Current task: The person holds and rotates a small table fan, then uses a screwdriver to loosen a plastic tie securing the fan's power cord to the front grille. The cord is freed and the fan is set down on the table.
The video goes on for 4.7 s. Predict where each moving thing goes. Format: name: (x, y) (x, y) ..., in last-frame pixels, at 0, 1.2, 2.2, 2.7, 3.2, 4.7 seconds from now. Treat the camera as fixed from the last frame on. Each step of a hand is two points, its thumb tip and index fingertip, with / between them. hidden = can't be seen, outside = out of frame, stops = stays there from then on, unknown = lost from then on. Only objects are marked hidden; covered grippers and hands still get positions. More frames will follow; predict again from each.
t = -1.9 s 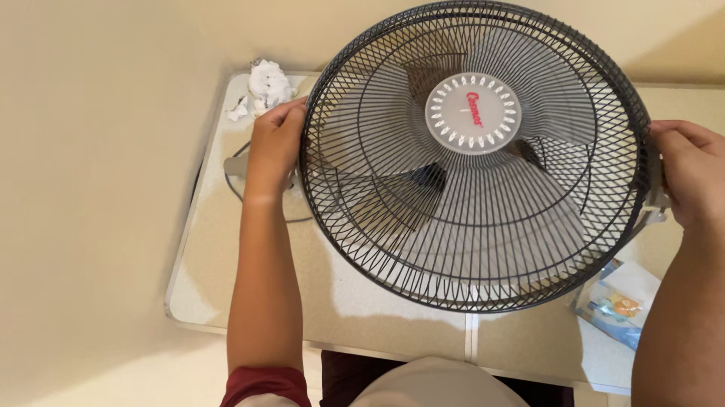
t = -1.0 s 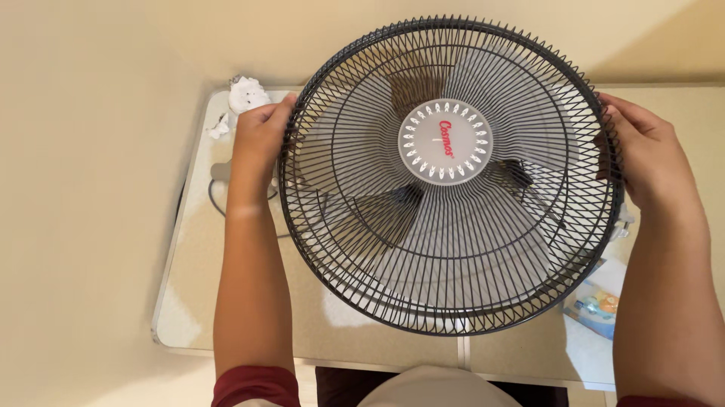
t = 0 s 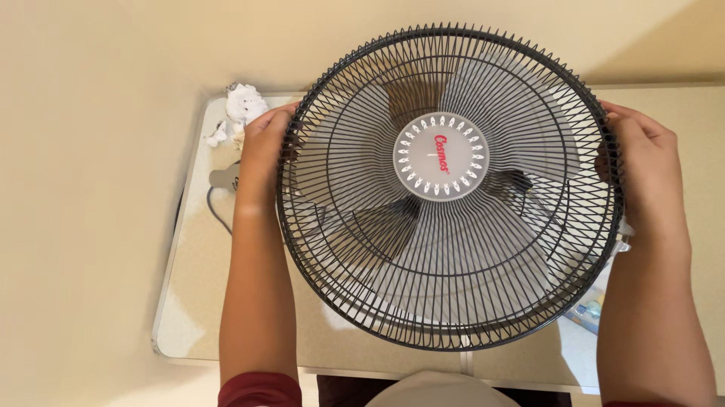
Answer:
left hand: (285, 113)/(306, 107) (280, 116)/(294, 112) (274, 144)/(284, 128) (276, 138)/(289, 129) (276, 132)/(285, 129) (271, 159)/(282, 137)
right hand: (613, 118)/(592, 108) (613, 122)/(591, 113) (611, 118)/(595, 108) (614, 118)/(596, 121) (616, 122)/(599, 121) (620, 135)/(600, 123)

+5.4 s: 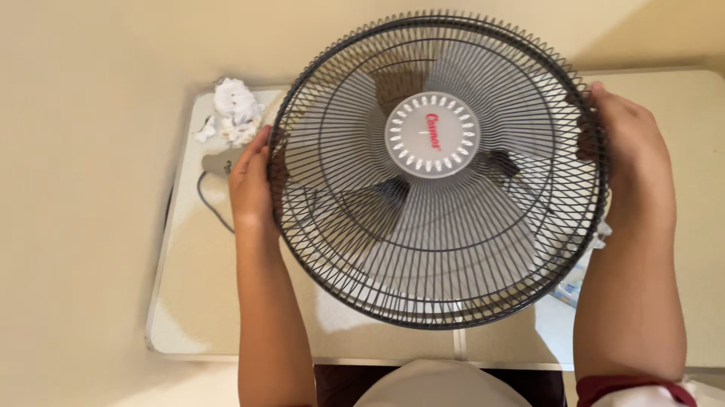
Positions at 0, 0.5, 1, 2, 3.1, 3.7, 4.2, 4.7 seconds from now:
Cosmos fan with black wire grille: (437, 163) (436, 166) (435, 168) (442, 183) (438, 180) (434, 175) stops
left hand: (264, 150)/(271, 129) (262, 150)/(270, 128) (263, 140)/(270, 118) (292, 121)/(280, 115) (258, 177)/(279, 174) (262, 170)/(264, 154) (264, 166)/(259, 147) (263, 170)/(267, 152)
right hand: (597, 84)/(579, 107) (573, 67)/(555, 60) (575, 77)/(559, 66) (562, 58)/(547, 83) (559, 70)/(554, 82) (570, 63)/(552, 83) (556, 79)/(553, 75) (557, 77)/(554, 75)

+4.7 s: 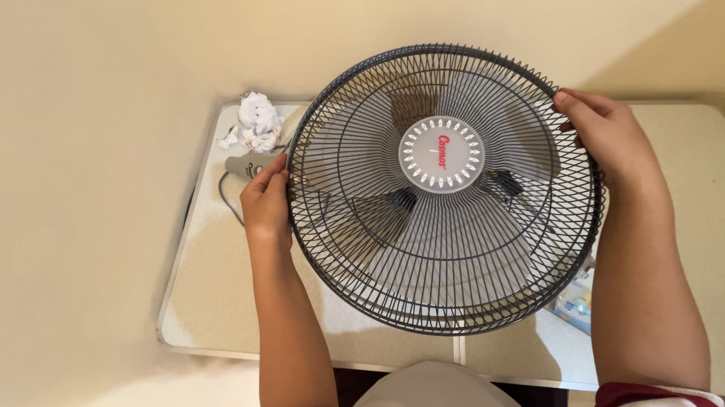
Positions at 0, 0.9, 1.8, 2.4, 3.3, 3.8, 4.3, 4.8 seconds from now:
left hand: (283, 172)/(286, 156) (279, 193)/(273, 167) (297, 235)/(286, 196) (316, 271)/(288, 224) (343, 304)/(294, 241) (338, 290)/(292, 234) (263, 193)/(276, 179) (290, 120)/(301, 115)
right hand: (560, 98)/(558, 97) (566, 93)/(563, 94) (569, 89)/(562, 89) (569, 97)/(562, 101) (568, 98)/(561, 101) (577, 103)/(570, 99) (576, 102)/(567, 108) (574, 104)/(565, 110)

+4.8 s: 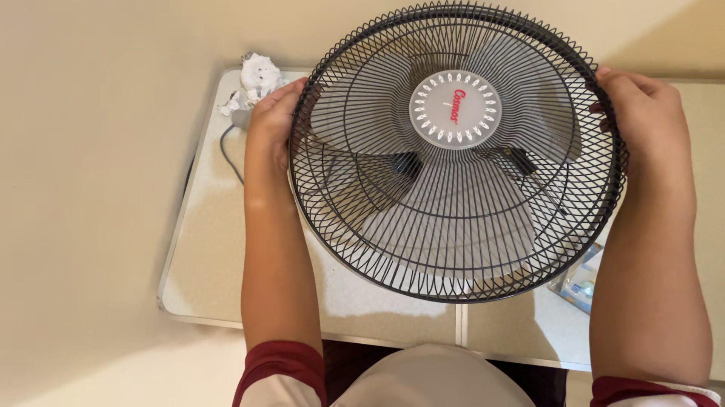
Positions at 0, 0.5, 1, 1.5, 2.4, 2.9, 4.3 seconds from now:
right hand: (605, 72)/(594, 80) (608, 71)/(597, 81) (619, 71)/(600, 73) (613, 82)/(599, 72) (596, 51)/(577, 51) (601, 53)/(578, 39) (628, 91)/(619, 67)

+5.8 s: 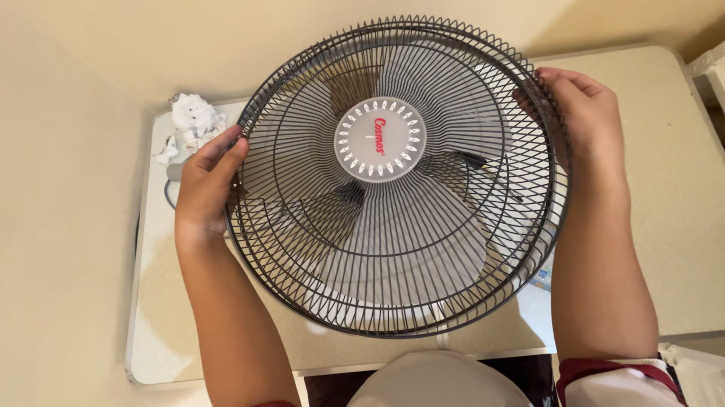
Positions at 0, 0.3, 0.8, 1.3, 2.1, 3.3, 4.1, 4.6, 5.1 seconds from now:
left hand: (241, 143)/(241, 127) (227, 135)/(240, 123) (231, 140)/(240, 125) (231, 141)/(237, 127) (231, 144)/(239, 128) (214, 145)/(237, 128) (213, 145)/(237, 131) (222, 149)/(237, 135) (224, 153)/(231, 136)
right hand: (550, 75)/(536, 73) (540, 80)/(539, 69) (532, 61)/(529, 65) (488, 183)/(474, 185) (565, 151)/(538, 144) (562, 153)/(555, 132) stops

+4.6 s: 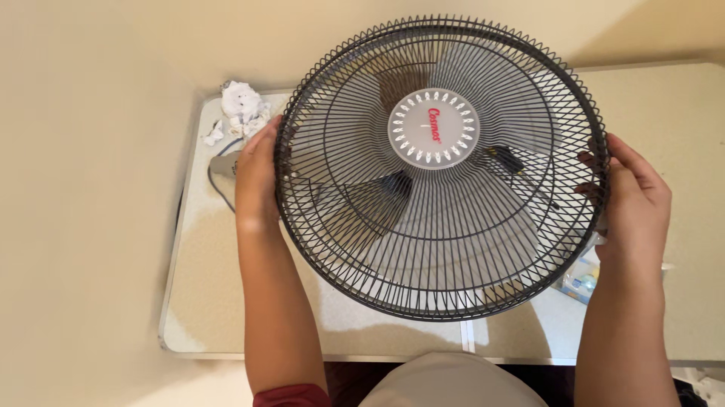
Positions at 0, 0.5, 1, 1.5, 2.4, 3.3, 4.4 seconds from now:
left hand: (270, 128)/(285, 116) (271, 132)/(278, 117) (270, 133)/(278, 118) (270, 132)/(280, 117) (270, 139)/(277, 120) (272, 129)/(284, 110) (267, 110)/(283, 105)
right hand: (616, 161)/(605, 138) (616, 156)/(609, 132) (618, 165)/(609, 136) (619, 169)/(613, 138) (619, 169)/(616, 137) (618, 172)/(613, 142) (613, 136)/(601, 124)

